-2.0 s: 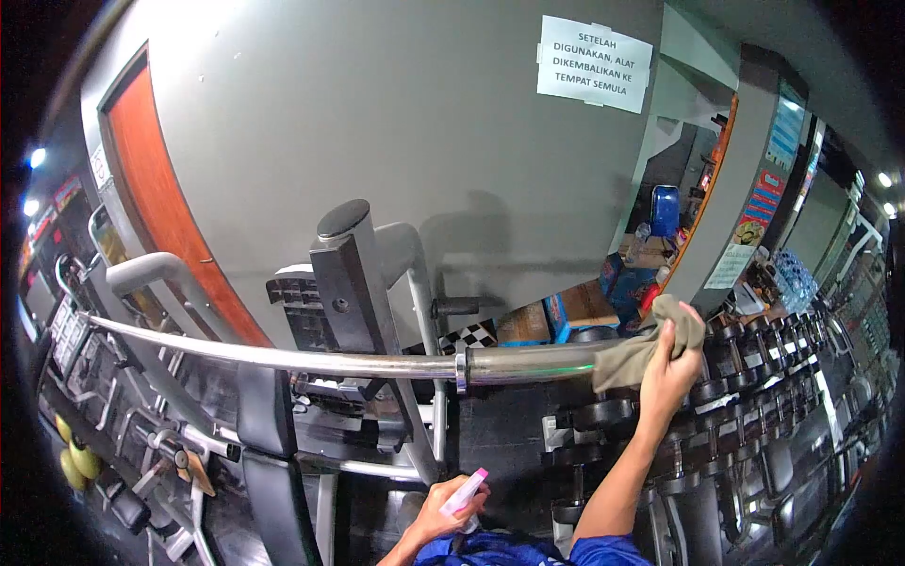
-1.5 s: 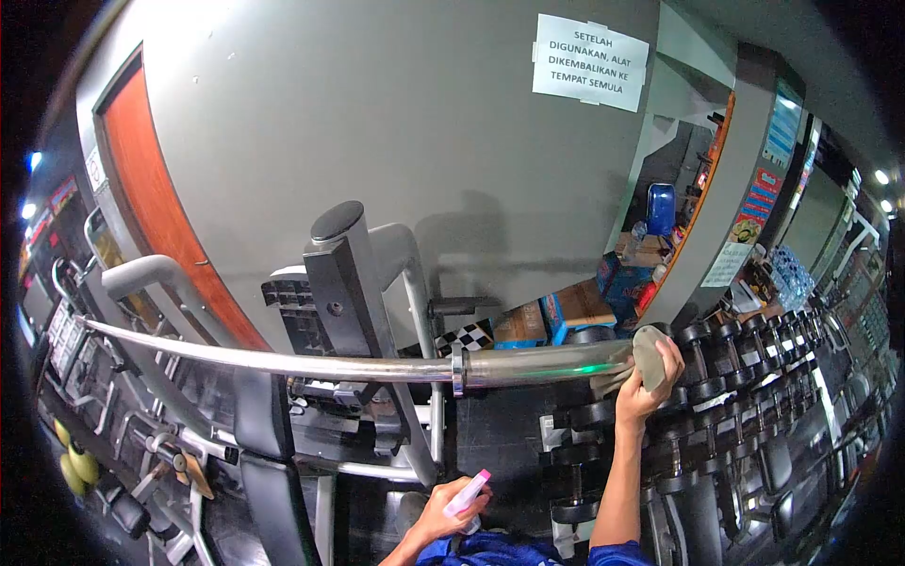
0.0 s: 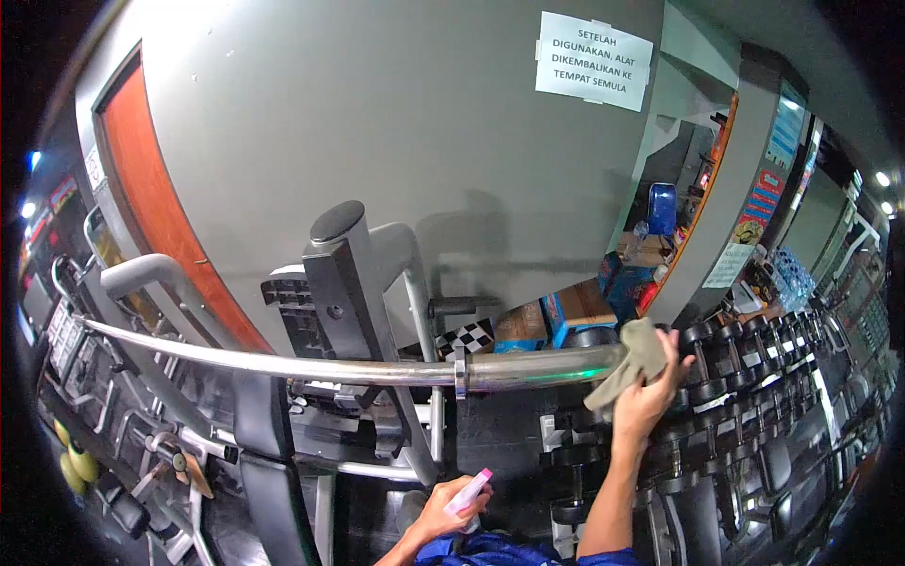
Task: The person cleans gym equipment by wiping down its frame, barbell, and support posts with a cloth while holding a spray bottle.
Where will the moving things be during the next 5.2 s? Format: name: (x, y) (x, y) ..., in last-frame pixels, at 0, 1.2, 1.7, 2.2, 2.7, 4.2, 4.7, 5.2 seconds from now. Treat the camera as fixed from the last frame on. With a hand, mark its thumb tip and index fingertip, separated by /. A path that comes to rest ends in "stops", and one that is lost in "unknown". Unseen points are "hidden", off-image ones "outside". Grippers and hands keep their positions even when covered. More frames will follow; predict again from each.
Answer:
olive-beige cleaning cloth: (632, 362) (608, 365) (457, 356) (607, 372) (626, 358) (662, 352) (660, 398) (646, 393)
clear spray bottle with pink nozzle: (468, 498) (448, 494) (454, 492) (460, 496) (452, 501) (452, 511) (462, 512) (459, 513)
left hand: (487, 498)/(487, 490) (467, 493)/(466, 485) (474, 492)/(475, 485) (481, 497)/(482, 489) (472, 501)/(473, 495) (475, 511)/(474, 504) (484, 513)/(484, 506) (482, 515)/(484, 508)
right hand: (639, 357)/(659, 332) (621, 345)/(621, 325) (455, 376)/(449, 341) (639, 350)/(640, 325) (640, 345)/(642, 328) (691, 325)/(684, 311) (680, 370)/(679, 355) (678, 374)/(677, 358)

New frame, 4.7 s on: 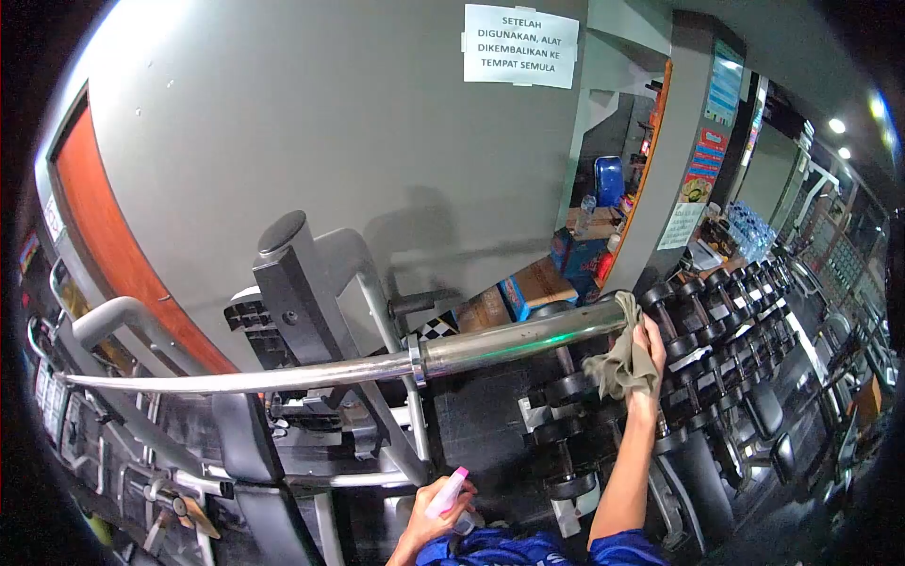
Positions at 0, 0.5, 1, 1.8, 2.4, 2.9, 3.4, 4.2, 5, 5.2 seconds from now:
olive-beige cleaning cloth: (622, 357) (607, 354) (610, 354) (510, 516) (547, 356) (499, 229) (404, 185) (363, 196) (283, 208) (329, 292)
clear spray bottle with pink nozzle: (448, 498) (446, 499) (416, 546) outside (371, 501) (322, 439) (313, 376) (315, 314) (319, 364) (328, 398)
left hand: (470, 496)/(469, 489) (468, 498)/(469, 491) (438, 543)/(438, 536) outside (389, 482)/(382, 472) (346, 417)/(340, 415) (335, 353)/(328, 357) (325, 295)/(313, 307) (339, 336)/(330, 340) (343, 366)/(333, 369)
right hand: (638, 326)/(634, 312) (635, 330)/(632, 315) (640, 322)/(634, 309) (543, 491)/(503, 485) (565, 357)/(539, 320) (514, 215)/(486, 196) (404, 152)/(394, 174) (362, 179)/(352, 179) (303, 217)/(296, 187) (323, 308)/(320, 289)

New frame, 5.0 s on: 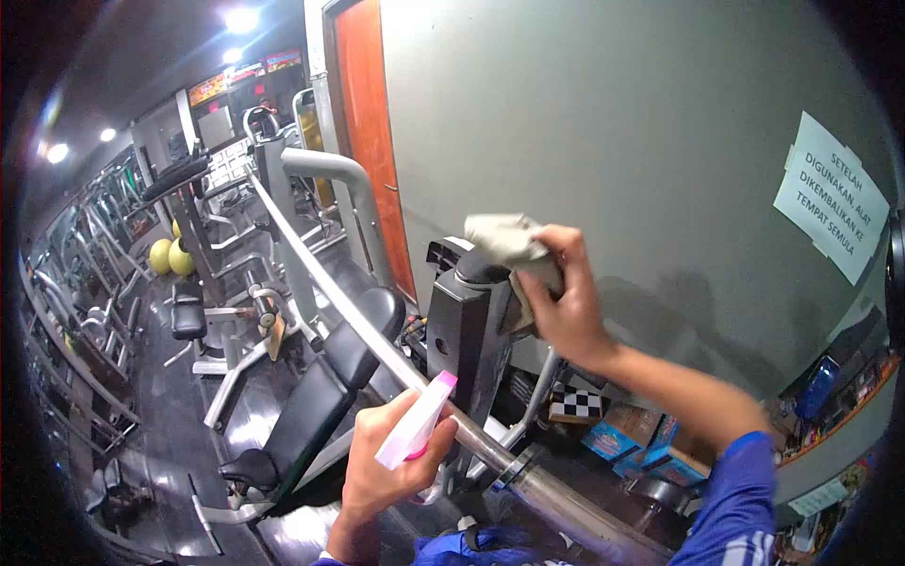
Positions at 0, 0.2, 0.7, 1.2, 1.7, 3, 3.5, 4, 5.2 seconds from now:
olive-beige cleaning cloth: (509, 246) (506, 342) (517, 278) (507, 313) (497, 361) (482, 289) (536, 249) (548, 247) (546, 274)
clear spray bottle with pink nozzle: (414, 429) (397, 453) (425, 481) (451, 491) (447, 493) (454, 493) (440, 511) (447, 497) (463, 452)
left hand: (454, 424)/(446, 416) (435, 444)/(427, 434) (464, 471)/(457, 460) (487, 479)/(480, 471) (488, 483)/(477, 473) (493, 486)/(488, 477) (480, 508)/(474, 493) (485, 493)/(484, 477) (502, 454)/(500, 445)
right hand: (524, 271)/(537, 232) (489, 350)/(501, 333) (506, 307)/(530, 280) (498, 335)/(510, 312) (476, 378)/(500, 347) (496, 276)/(456, 237) (544, 238)/(520, 225) (555, 274)/(569, 242) (546, 260)/(539, 251)

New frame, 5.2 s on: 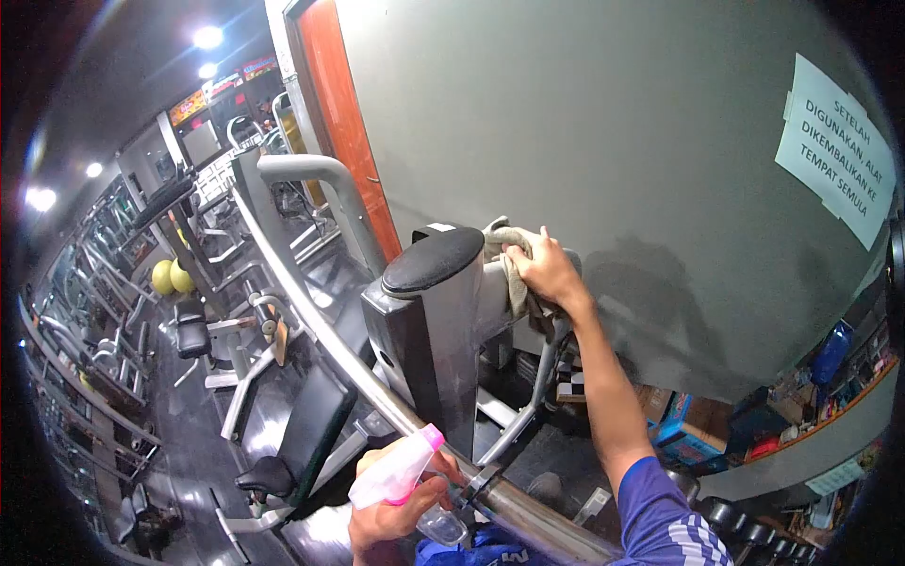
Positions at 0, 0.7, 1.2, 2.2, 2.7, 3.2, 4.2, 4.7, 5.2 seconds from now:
olive-beige cleaning cloth: (511, 263) (567, 248) (546, 245) (565, 255) (575, 269) (490, 335) (486, 358) (531, 298) (572, 253)
clear spray bottle with pink nozzle: (403, 478) (414, 473) (414, 469) (416, 467) stops
left hand: (444, 481)/(446, 469) (453, 478)/(457, 465) (450, 477)/(452, 468) (446, 470)/(453, 477) (456, 466)/(458, 474) (447, 462)/(458, 458) (452, 471)/(458, 465) (452, 469)/(459, 466) (450, 465)/(460, 457)
right hand: (507, 248)/(502, 238) (565, 243)/(564, 229) (548, 246)/(554, 228) (562, 261)/(573, 262) (574, 266)/(584, 270) (478, 361)/(496, 339) (475, 376)/(495, 358) (533, 303)/(545, 284) (562, 278)/(577, 261)

